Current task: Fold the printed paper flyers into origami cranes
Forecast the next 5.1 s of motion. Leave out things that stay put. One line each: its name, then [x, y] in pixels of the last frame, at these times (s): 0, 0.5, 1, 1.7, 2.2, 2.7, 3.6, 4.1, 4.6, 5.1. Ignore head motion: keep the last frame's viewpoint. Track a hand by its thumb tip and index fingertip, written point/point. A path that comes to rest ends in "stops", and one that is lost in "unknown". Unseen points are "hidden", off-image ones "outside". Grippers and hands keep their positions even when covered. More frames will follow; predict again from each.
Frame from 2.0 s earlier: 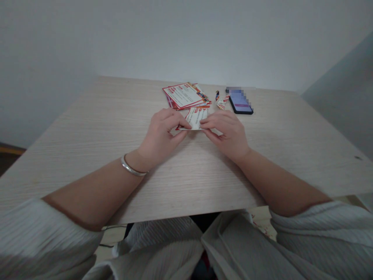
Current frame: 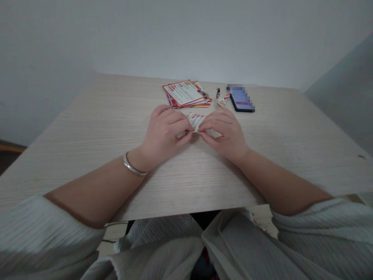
left hand: [192, 131]/[189, 135] [192, 133]/[188, 136] [192, 135]/[188, 138] [192, 134]/[187, 138] [191, 132]/[187, 136] [192, 133]/[188, 137] [182, 131]/[188, 136] [190, 132]/[189, 102] [195, 152]/[202, 142] [196, 151]/[204, 143]
right hand: [199, 131]/[198, 134] [198, 131]/[197, 135] [199, 132]/[197, 135] [203, 132]/[201, 133] [204, 132]/[204, 131] [205, 134]/[204, 134] [204, 125]/[212, 98] [214, 127]/[211, 126] [217, 133]/[208, 130] [213, 138]/[208, 135]

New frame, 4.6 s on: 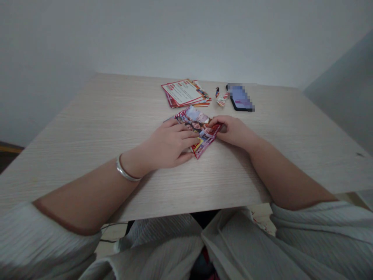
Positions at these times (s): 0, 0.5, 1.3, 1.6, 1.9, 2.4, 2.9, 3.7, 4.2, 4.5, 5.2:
left hand: [194, 153]/[201, 143] [195, 151]/[203, 143] [196, 152]/[202, 147] [196, 151]/[202, 147] [197, 150]/[198, 147] [199, 157]/[202, 147] [196, 152]/[198, 147] [197, 145]/[195, 147] [198, 148]/[200, 111] [202, 160]/[195, 107] [198, 151]/[193, 104]
right hand: [216, 133]/[207, 130] [212, 139]/[207, 135] [210, 139]/[205, 139] [207, 138]/[204, 137] [205, 129]/[204, 125] [202, 123]/[206, 116] [201, 123]/[207, 118] [203, 130]/[199, 125] [200, 126]/[202, 106] [199, 128]/[201, 106] [201, 139]/[193, 137]

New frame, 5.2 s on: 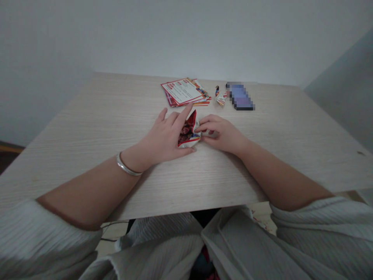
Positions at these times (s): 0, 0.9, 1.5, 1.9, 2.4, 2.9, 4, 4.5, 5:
left hand: [198, 150]/[193, 103] [196, 155]/[194, 106] [190, 137]/[196, 100] [196, 145]/[191, 91] [194, 147]/[185, 93] [189, 142]/[181, 109] [171, 124]/[175, 110] [197, 153]/[188, 108] [193, 156]/[187, 113]
right hand: [201, 138]/[193, 135] [198, 136]/[194, 137] [203, 129]/[196, 128] [200, 133]/[194, 133] [201, 136]/[194, 136] [207, 137]/[201, 140] [204, 139]/[202, 139] [199, 143]/[193, 141] [201, 142]/[196, 142]

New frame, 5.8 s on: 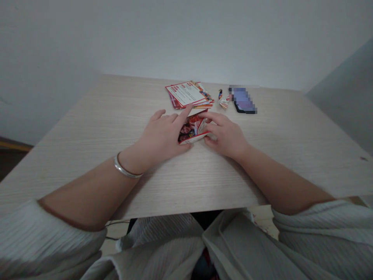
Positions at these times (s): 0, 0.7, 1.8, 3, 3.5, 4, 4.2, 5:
left hand: [191, 143]/[191, 106] [189, 133]/[190, 116] [197, 131]/[198, 131] [194, 131]/[193, 132] [197, 133]/[191, 136] [196, 135]/[190, 139] stops

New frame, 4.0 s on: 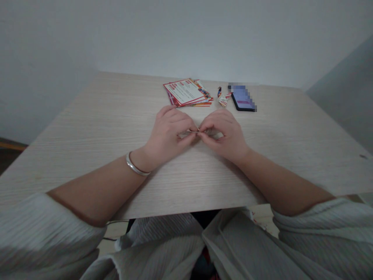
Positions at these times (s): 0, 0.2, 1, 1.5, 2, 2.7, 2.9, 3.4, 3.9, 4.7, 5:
colorful printed paper flyer: [198, 131] [197, 132] [197, 132] [198, 131] [198, 130] [199, 119] [197, 115] [199, 119] [197, 123] [197, 127] [197, 126]
left hand: [198, 132]/[191, 136] [195, 132]/[190, 138] [196, 134]/[190, 139] [195, 134]/[188, 138] [193, 132]/[187, 138] [189, 126]/[188, 130] [185, 120]/[185, 124] [190, 132]/[192, 140] [193, 134]/[198, 121] [195, 141]/[197, 141] [195, 141]/[196, 141]
right hand: [199, 133]/[200, 135] [201, 133]/[200, 136] [202, 134]/[201, 136] [205, 133]/[206, 134] [206, 132]/[206, 134] [215, 120]/[215, 114] [211, 120]/[215, 105] [212, 116]/[213, 113] [216, 131]/[212, 132] [209, 140]/[206, 140] [206, 136]/[203, 135]

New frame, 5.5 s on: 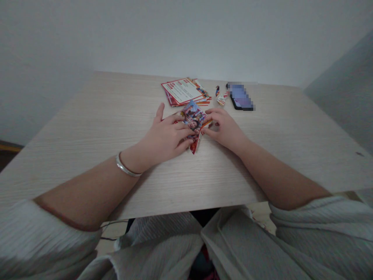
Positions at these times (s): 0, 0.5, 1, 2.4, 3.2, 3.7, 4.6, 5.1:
left hand: [192, 140]/[194, 139] [194, 139]/[196, 137] [194, 143]/[195, 140] [197, 141]/[192, 136] [193, 143]/[193, 138] [193, 144]/[193, 144] [193, 142]/[192, 145] [200, 149]/[198, 109]
right hand: [200, 130]/[201, 125] [201, 123]/[205, 114] [208, 122]/[208, 118] [207, 124]/[205, 122] [202, 127]/[203, 111] [202, 126]/[204, 117] [204, 129]/[202, 120] [203, 130]/[202, 118]

